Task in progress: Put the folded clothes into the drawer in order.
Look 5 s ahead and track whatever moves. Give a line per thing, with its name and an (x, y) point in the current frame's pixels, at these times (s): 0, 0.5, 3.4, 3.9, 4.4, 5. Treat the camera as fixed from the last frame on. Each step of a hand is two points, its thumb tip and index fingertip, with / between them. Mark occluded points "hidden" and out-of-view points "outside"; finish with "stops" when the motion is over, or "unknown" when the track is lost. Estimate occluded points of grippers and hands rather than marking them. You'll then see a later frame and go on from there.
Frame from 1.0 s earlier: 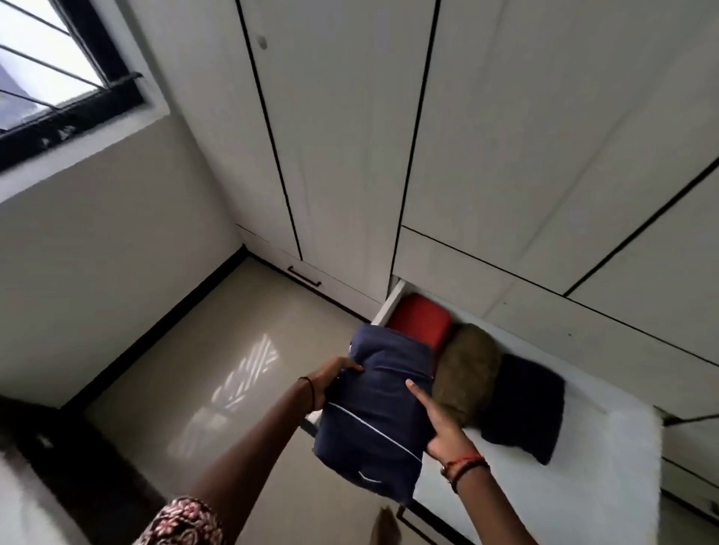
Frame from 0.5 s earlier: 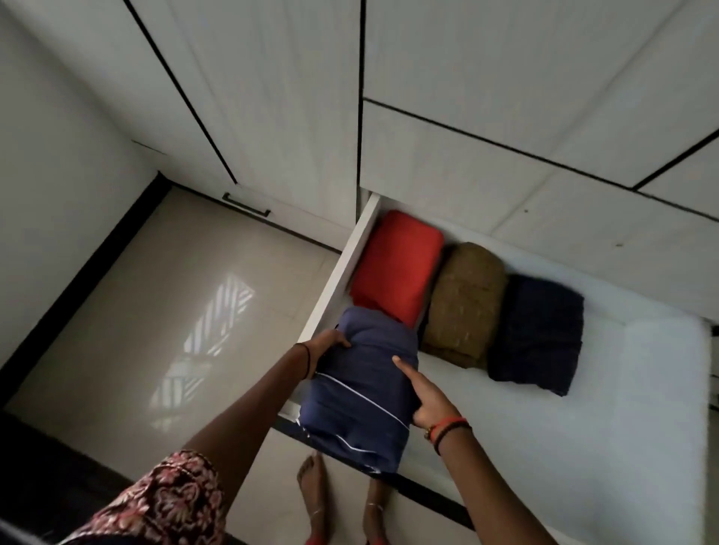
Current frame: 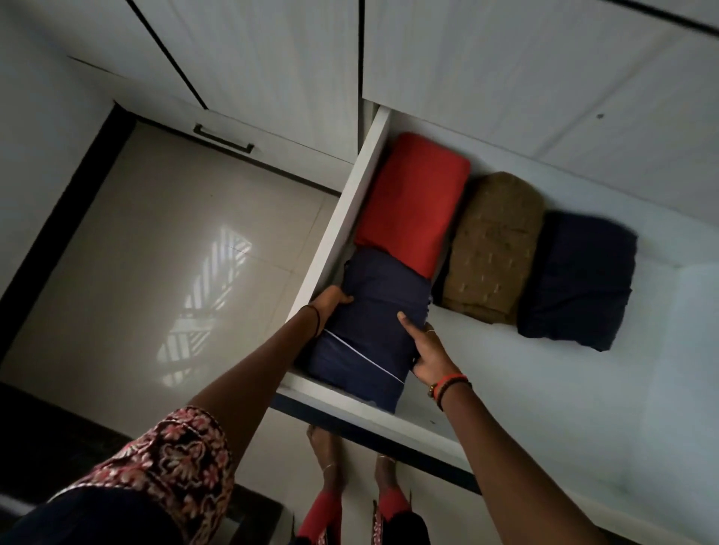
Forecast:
folded navy garment with white piping: (371, 328) (373, 321) (436, 220) (436, 220) (436, 220) hidden
white drawer with black handle: (511, 337) (511, 337) (522, 282) (521, 262) (529, 231) (536, 210)
left hand: (352, 305)/(356, 307) (344, 305)/(344, 290) (374, 361)/(413, 362) unknown
right hand: (395, 316)/(394, 311) (386, 317)/(398, 317) (612, 402)/(605, 408) (637, 346)/(616, 354) (653, 271)/(639, 273) (694, 241)/(661, 245)

